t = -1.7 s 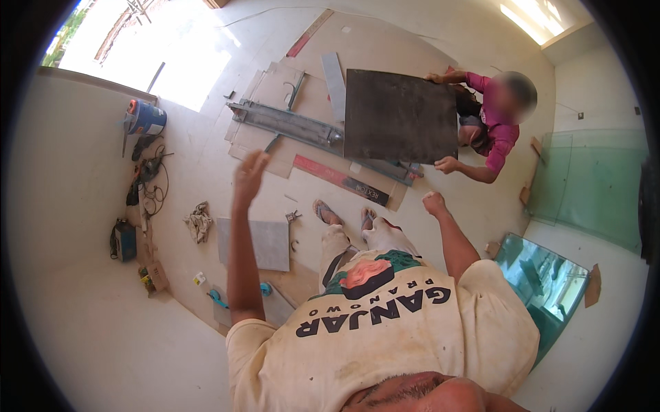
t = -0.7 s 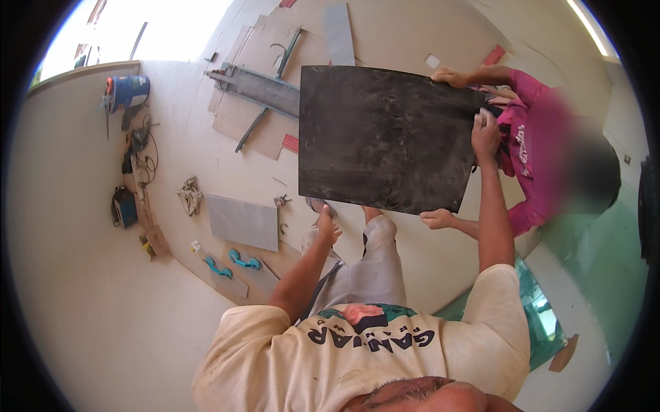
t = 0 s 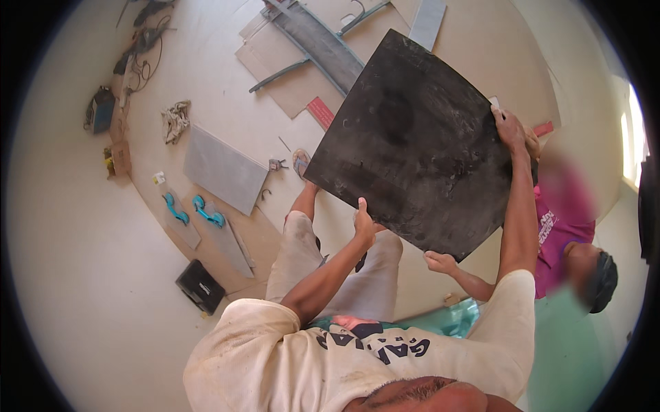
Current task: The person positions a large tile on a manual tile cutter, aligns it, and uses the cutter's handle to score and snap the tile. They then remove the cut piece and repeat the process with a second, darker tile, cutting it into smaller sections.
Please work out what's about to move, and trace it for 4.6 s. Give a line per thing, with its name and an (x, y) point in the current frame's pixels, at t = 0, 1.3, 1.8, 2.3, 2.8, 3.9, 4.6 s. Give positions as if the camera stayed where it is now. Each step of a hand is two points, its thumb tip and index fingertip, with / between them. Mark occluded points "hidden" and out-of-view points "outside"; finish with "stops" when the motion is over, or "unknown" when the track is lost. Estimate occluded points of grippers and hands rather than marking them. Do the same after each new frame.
large dark tile: (410, 146) (275, 98) (281, 99) (289, 93) (290, 88) stops
left hand: (362, 198)/(376, 200) (218, 119)/(225, 121) (228, 111)/(232, 113) (238, 97)/(241, 100) (246, 91)/(251, 93) (249, 86)/(253, 92) (253, 95)/(259, 97)
right hand: (494, 106)/(499, 113) (320, 50)/(327, 59) (320, 60)/(324, 58) (331, 59)/(340, 55) (335, 55)/(348, 48) (334, 54)/(339, 44) (372, 75)/(377, 72)

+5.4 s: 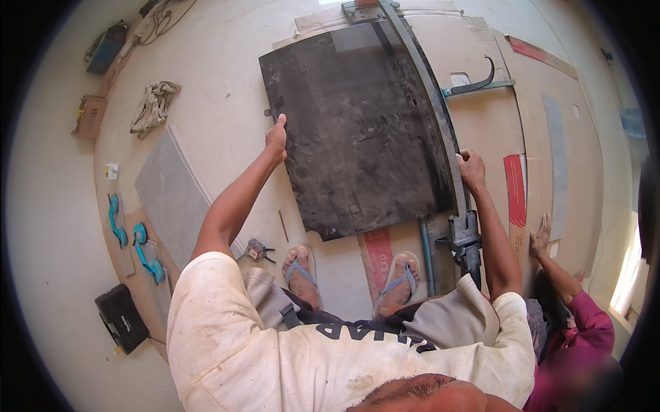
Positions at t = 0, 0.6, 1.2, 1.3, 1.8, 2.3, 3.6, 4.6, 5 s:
large dark tile: (361, 132) (372, 128) (375, 125) (377, 125) (377, 126) (376, 125) (377, 135) stops
left hand: (284, 115)/(292, 121) (294, 113)/(297, 124) (297, 112)/(303, 123) (297, 115)/(307, 125) (298, 114)/(309, 121) (298, 113)/(309, 118) (293, 108)/(300, 110) stops
right hand: (457, 153)/(460, 156) (468, 148)/(468, 152) (472, 146)/(472, 149) (472, 150)/(471, 152) (472, 152)/(471, 155) (472, 148)/(471, 152) (468, 141)/(468, 148) stops

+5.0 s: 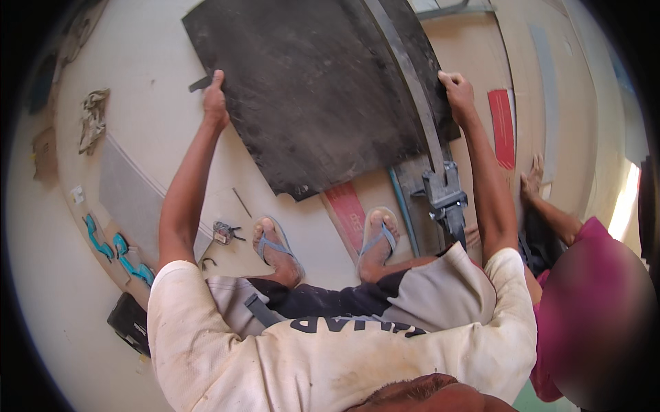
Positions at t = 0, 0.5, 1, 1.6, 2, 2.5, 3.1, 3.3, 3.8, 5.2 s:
large dark tile: (326, 80) (329, 79) (330, 78) (327, 80) (328, 81) (328, 79) (328, 71) (328, 71) (328, 75) (325, 64)
left hand: (219, 72)/(232, 70) (221, 72)/(224, 87) (217, 74)/(217, 92) (216, 73)/(213, 90) (217, 74)/(214, 89) (214, 69)/(210, 83) outside outside outside (207, 41)/(214, 46)
right hand: (438, 73)/(440, 78) (442, 148)/(435, 152) (438, 158)/(426, 160) (434, 158)/(433, 157) (430, 160)/(434, 162) (429, 160)/(434, 161) (431, 162)/(435, 164) (433, 165)/(436, 167) (436, 169)/(438, 167) (443, 115)/(448, 108)

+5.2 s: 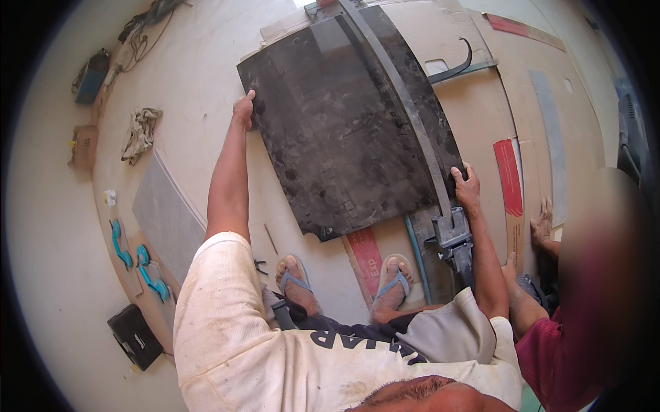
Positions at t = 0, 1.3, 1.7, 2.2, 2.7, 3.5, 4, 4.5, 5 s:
tile cutter sliding handle with teal grip: (462, 260) (462, 260) (462, 260) (462, 260) (462, 260) (462, 260) (462, 260) (462, 260) (464, 245)
left hand: (253, 90)/(259, 95) (249, 90)/(257, 92) (245, 88)/(245, 96) (289, 86)/(284, 86) (358, 63)/(351, 48) (329, 17)/(340, 10) (317, 29)/(321, 20) (367, 147)/(368, 142) (425, 232)/(424, 217)
right hand: (453, 168)/(458, 162) (451, 165)/(455, 158) (482, 203)/(484, 196) (476, 329)/(480, 322) (466, 308)/(471, 301) (465, 291)/(470, 284) (459, 293)/(466, 286) (444, 331)/(452, 324) (464, 367)/(473, 362)

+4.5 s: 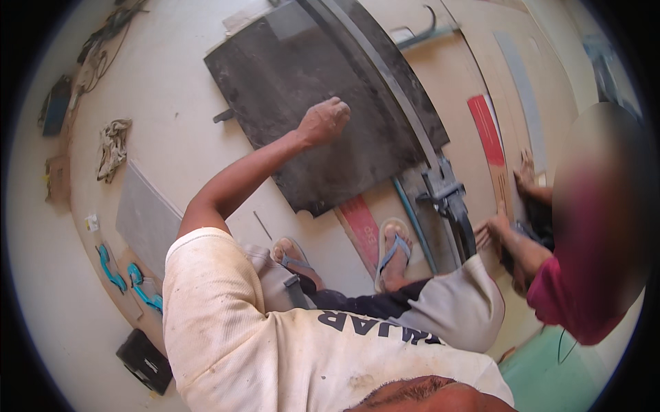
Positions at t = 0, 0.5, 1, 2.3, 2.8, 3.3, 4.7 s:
tile cutter sliding handle with teal grip: (458, 212) (456, 198) (448, 172) (346, 10) outside outside (454, 160)
left hand: (347, 117)/(347, 113) (415, 193)/(412, 179) (419, 181)/(412, 170) (306, 4)/(300, 2) (302, 3)/outside (296, 7)/(289, 0) (240, 83)/(237, 81)
right hand: (451, 288)/(457, 281) (477, 322)/(484, 315) (473, 315)/(482, 307) (357, 37)/(375, 39) outside/(382, 10) (368, 7)/(381, 22) (490, 257)/(488, 252)

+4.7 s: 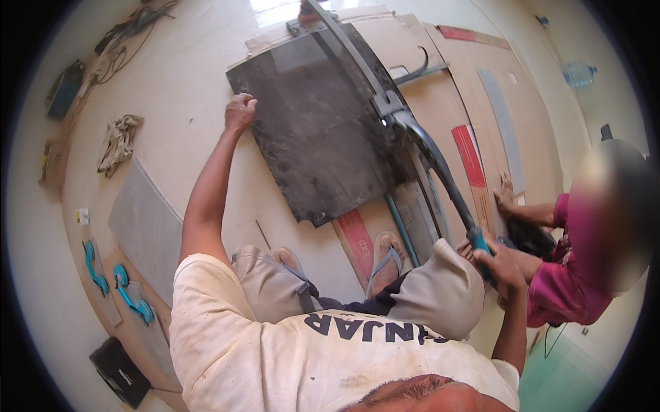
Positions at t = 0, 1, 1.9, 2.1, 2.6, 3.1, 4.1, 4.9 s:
large dark tile: (326, 124) (326, 124) (326, 124) (326, 124) (326, 124) (326, 124) (301, 133) (265, 148)
tile cutter sliding handle with teal grip: (441, 170) (451, 235) stops
left hand: (255, 100)/(251, 98) (272, 95)/(268, 88) (281, 173)/(277, 167) (280, 184)/(276, 182) (298, 196)/(295, 196) (270, 173)/(258, 172) (246, 156)/(256, 164) (214, 170)/(219, 175)
right hand: (478, 253)/(475, 250) (467, 270)/(465, 261) (438, 159)/(435, 160) (427, 160)/(424, 162) (422, 164)/(420, 165) (427, 149)/(427, 147) (359, 202)/(358, 207) (328, 215)/(325, 219)

